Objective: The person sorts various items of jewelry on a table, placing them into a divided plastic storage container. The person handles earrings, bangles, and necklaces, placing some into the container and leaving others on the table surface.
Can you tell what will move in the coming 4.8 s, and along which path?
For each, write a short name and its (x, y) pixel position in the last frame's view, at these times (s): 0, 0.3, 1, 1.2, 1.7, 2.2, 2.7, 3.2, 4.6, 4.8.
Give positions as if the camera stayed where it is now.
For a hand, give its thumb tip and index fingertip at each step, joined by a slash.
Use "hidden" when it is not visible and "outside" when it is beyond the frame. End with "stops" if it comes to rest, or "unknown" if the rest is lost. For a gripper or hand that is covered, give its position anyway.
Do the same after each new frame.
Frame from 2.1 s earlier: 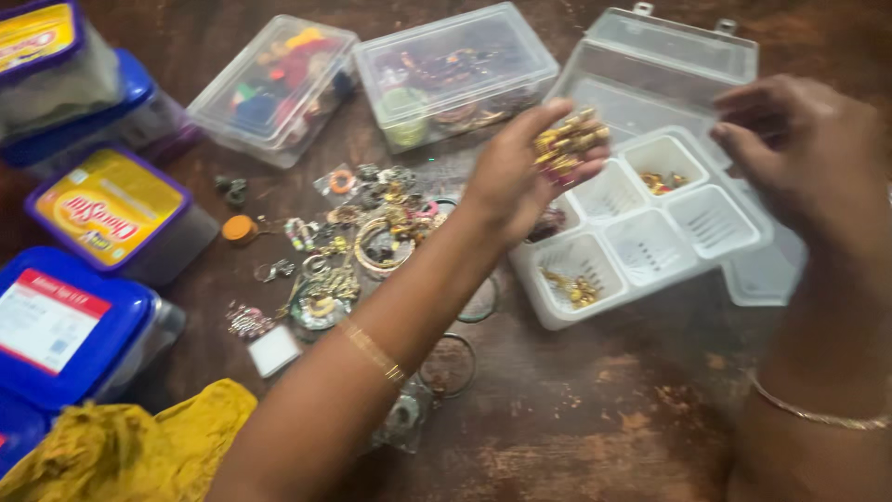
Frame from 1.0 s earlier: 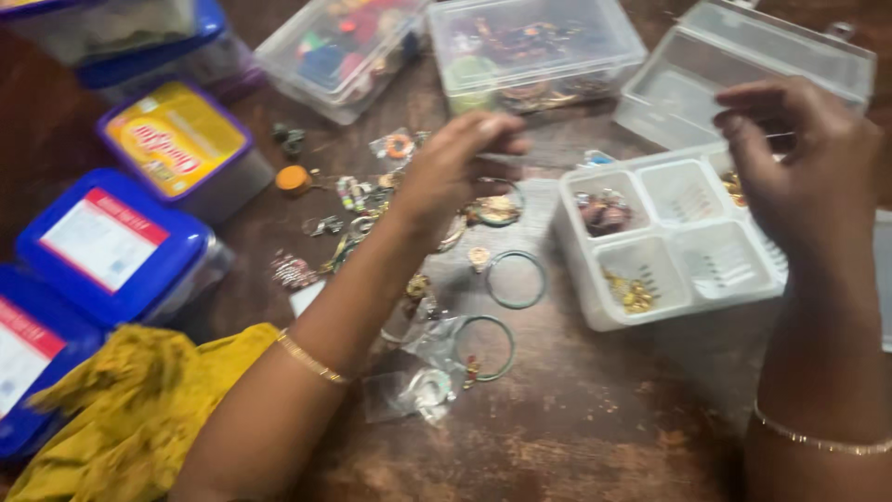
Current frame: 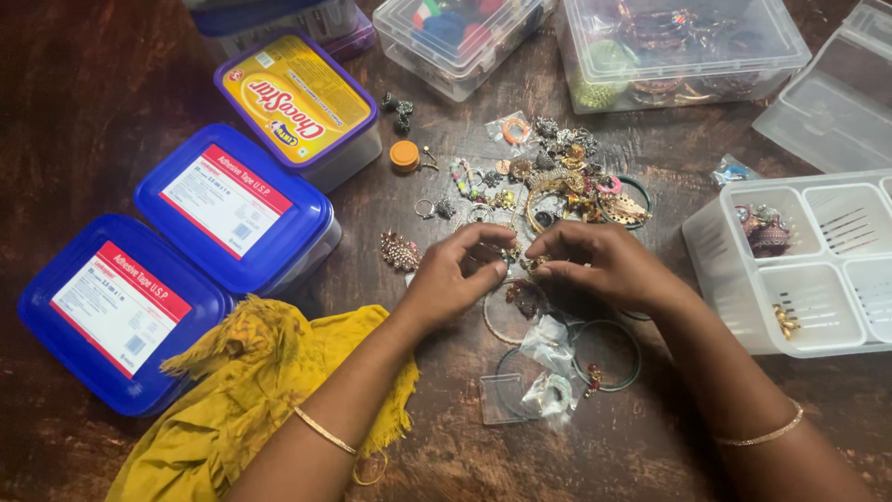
ornate gold earring: (514, 257) (513, 249) (505, 247) (507, 248) (489, 243) (486, 244) (508, 237) (502, 233) (454, 250) (428, 237)
gold dangling earring: hidden hidden hidden hidden hidden hidden (521, 239) (512, 238) (545, 252) (568, 227)
left hand: (501, 263)/(507, 241) (507, 268)/(511, 233) (501, 255)/(498, 230) (501, 251)/(504, 240) (482, 235)/(479, 208) (478, 238)/(489, 226) (498, 246)/(510, 236) (501, 247)/(502, 238) (483, 242)/(480, 243) (455, 223)/(451, 225)
right hand: (543, 274)/(533, 257) (529, 263)/(523, 242) (513, 270)/(512, 246) (512, 268)/(515, 242) (571, 195)/(556, 174) (579, 188)/(578, 180) (532, 236)/(534, 223) (519, 245)/(520, 228) (553, 240)/(546, 229) (578, 221)/(570, 203)

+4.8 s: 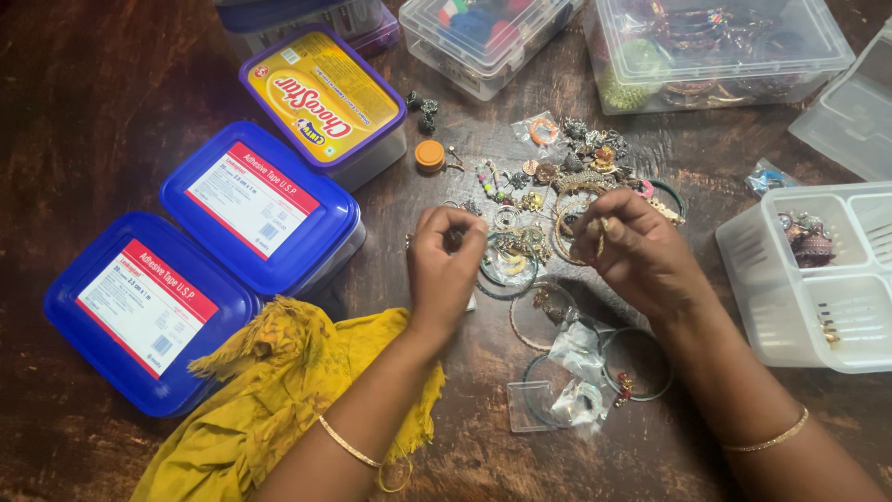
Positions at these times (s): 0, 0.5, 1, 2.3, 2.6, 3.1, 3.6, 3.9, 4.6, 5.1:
ornate gold earring: (454, 240) (520, 244) (801, 262) hidden hidden hidden hidden hidden hidden hidden
gold dangling earring: (601, 234) (582, 227) outside hidden (841, 233) stops
small stone-studded gold earring: hidden hidden hidden hidden (637, 281) (609, 276) (594, 277) (577, 276) (536, 274) (538, 270)
left hand: (483, 226)/(478, 229) (504, 239)/(516, 214) (804, 250)/(801, 228) (725, 208)/(742, 198) (570, 277)/(580, 264) (489, 250)/(499, 238) (489, 246)/(501, 233) (510, 248)/(515, 237) (538, 278)/(539, 264) (539, 280)/(533, 254)
right hand: (611, 228)/(603, 210) (603, 226)/(590, 204) outside (875, 208)/(887, 202) (685, 287)/(665, 273) (632, 276)/(636, 266) (600, 291)/(598, 270) (581, 272)/(576, 259) (552, 285)/(553, 273) (552, 283)/(551, 273)

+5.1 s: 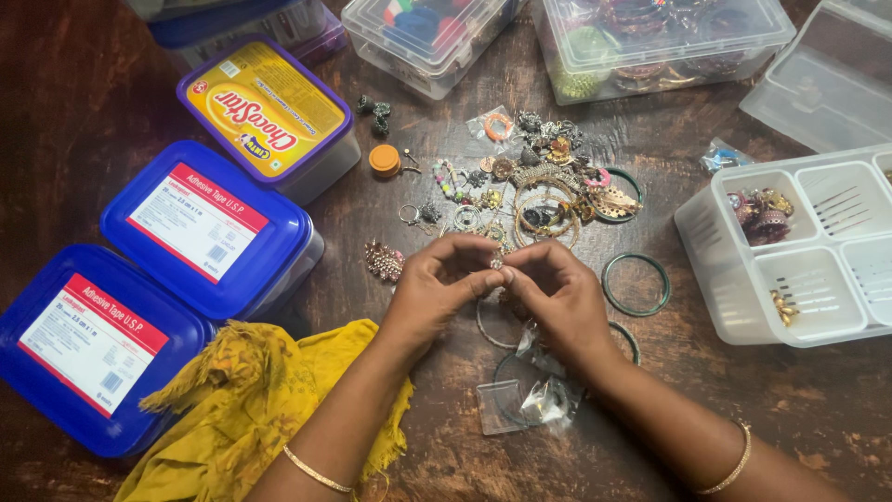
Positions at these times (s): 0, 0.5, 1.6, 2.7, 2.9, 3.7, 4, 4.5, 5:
gold earring with orange beads: hidden hidden (603, 193) (602, 194) (599, 196) (620, 190) (625, 182) stops
gold filigree pendant with pale stones: (615, 202) hidden (574, 237) (588, 243) (592, 242) (595, 243) stops
dark green bangle: (615, 195) hidden (601, 232) (580, 226) (579, 219) (591, 222) (592, 214) hidden hidden
pink hoop earring: (596, 177) hidden (569, 200) hidden hidden hidden hidden hidden hidden
left hand: (491, 276)/(484, 250) (483, 261)/(480, 249) (484, 266)/(487, 252) (582, 193)/(580, 194) (570, 197)/(573, 197) (600, 216)/(597, 211) (603, 202)/(588, 196) (601, 210)/(596, 200) (609, 207)/(603, 198)
right hand: (507, 277)/(506, 267) (586, 219)/(582, 194) (620, 197)/(605, 161) (644, 201)/(635, 172) (611, 218)/(610, 193) (625, 198)/(633, 178) (634, 189)/(648, 171) (633, 193)/(646, 174) (641, 192)/(647, 172)

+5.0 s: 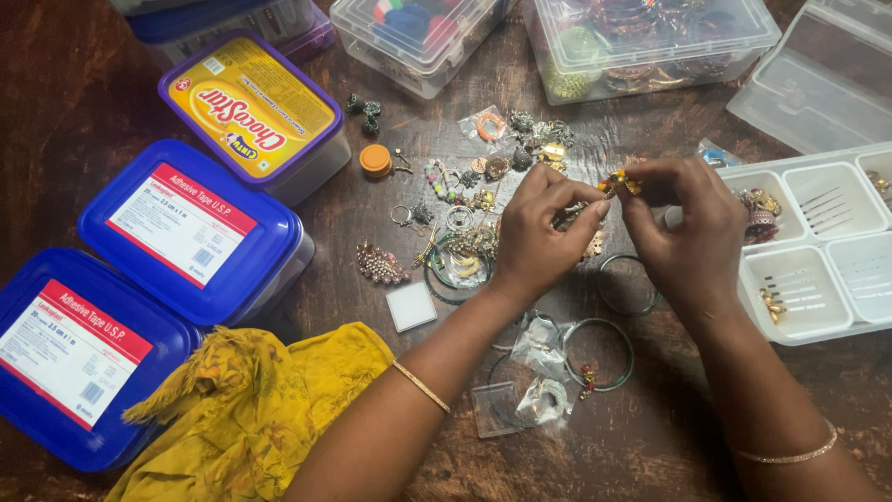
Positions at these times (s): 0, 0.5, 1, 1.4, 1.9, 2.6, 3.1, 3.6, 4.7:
gold earring with orange beads: (617, 184) (597, 188) (588, 209) (591, 198) (589, 202) (585, 208) (579, 211) (586, 212) (589, 203)
dark green bangle: hidden hidden hidden hidden (553, 262) (559, 252) (560, 248) hidden (550, 238)
pink hoop earring: hidden hidden hidden (559, 245) (543, 279) (546, 297) stops
left hand: (600, 208)/(594, 199) (588, 204)/(584, 199) (581, 204)/(579, 204) (569, 185)/(566, 188) (584, 196)/(577, 194) (573, 200)/(571, 191) (562, 204)/(559, 192) (585, 234)/(571, 219) (577, 223)/(561, 213)
right hand: (631, 192)/(637, 172) (614, 201)/(618, 191) (602, 224)/(600, 216) (610, 215)/(617, 201) (598, 216)/(598, 202) (597, 227)/(606, 220) (591, 217)/(592, 195) (602, 214)/(610, 196) (601, 214)/(603, 188)

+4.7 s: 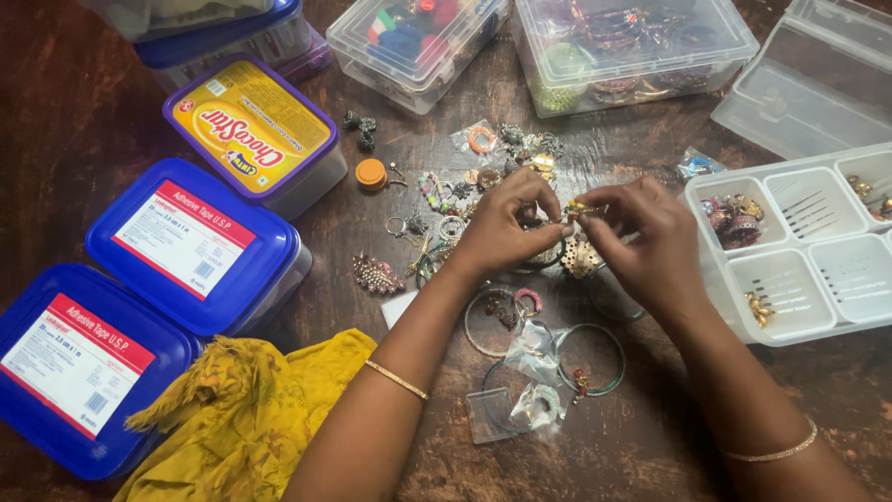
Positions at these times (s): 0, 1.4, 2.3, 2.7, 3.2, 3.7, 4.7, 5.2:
small stone-studded gold earring: hidden (551, 224) (417, 242) (410, 242) (432, 234) (438, 238) hidden hidden
gold earring with orange beads: (574, 209) outside outside hidden hidden hidden hidden hidden
dark green bangle: (538, 244) (543, 289) (548, 280) (555, 280) (568, 266) (585, 248) stops
small dark bronze earring: hidden hidden hidden hidden hidden hidden (526, 262) (512, 276)
left hand: (564, 229)/(549, 220) (544, 172)/(566, 177) (432, 243)/(417, 203) (420, 237)/(424, 213) (433, 242)/(431, 225) (440, 248)/(444, 225) (475, 278)/(480, 263) (496, 284)/(503, 266)
right hand: (587, 220)/(587, 195) outside (578, 281)/(554, 260) (571, 254)/(552, 241) (555, 256)/(548, 238) (514, 295)/(515, 287) (537, 251)/(530, 256) (524, 268)/(510, 275)

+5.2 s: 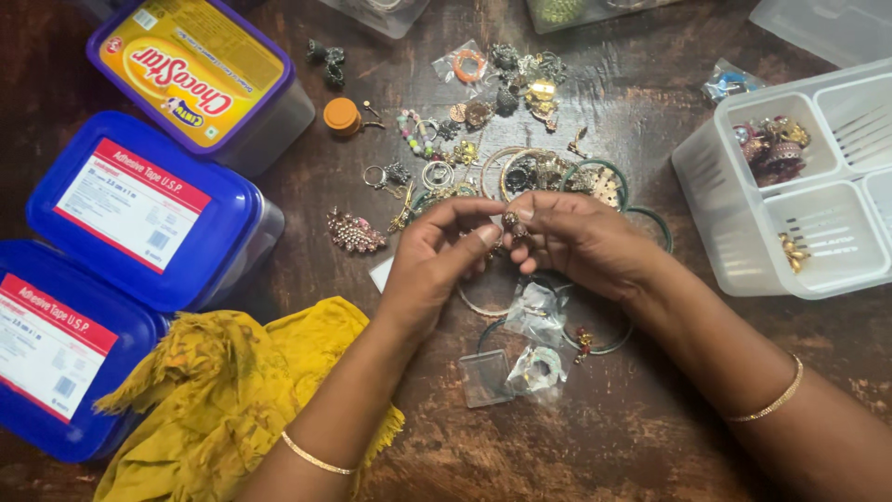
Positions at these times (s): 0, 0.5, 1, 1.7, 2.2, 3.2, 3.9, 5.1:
small dark bronze earring: (510, 224) (486, 225) (429, 157) (352, 67) stops
silver dome earring: hidden hidden hidden hidden (575, 145) (512, 214) (469, 212) hidden
silver dome earring: (506, 103) (506, 103) (506, 103) (506, 103) (506, 103) (506, 103) (506, 103) (539, 101)
left hand: (491, 235)/(499, 215) (471, 221)/(468, 215) (329, 27)/(319, 30) (432, 180)/(453, 134) (418, 198)/(413, 171) (479, 220)/(477, 216) (465, 213)/(470, 196) (445, 202)/(451, 179)
right hand: (524, 214)/(508, 222) (515, 225)/(495, 225) (504, 234)/(485, 231) (545, 186)/(528, 170) (580, 145)/(571, 132) (532, 213)/(521, 194) (513, 108)/(510, 76) (552, 106)/(544, 67)

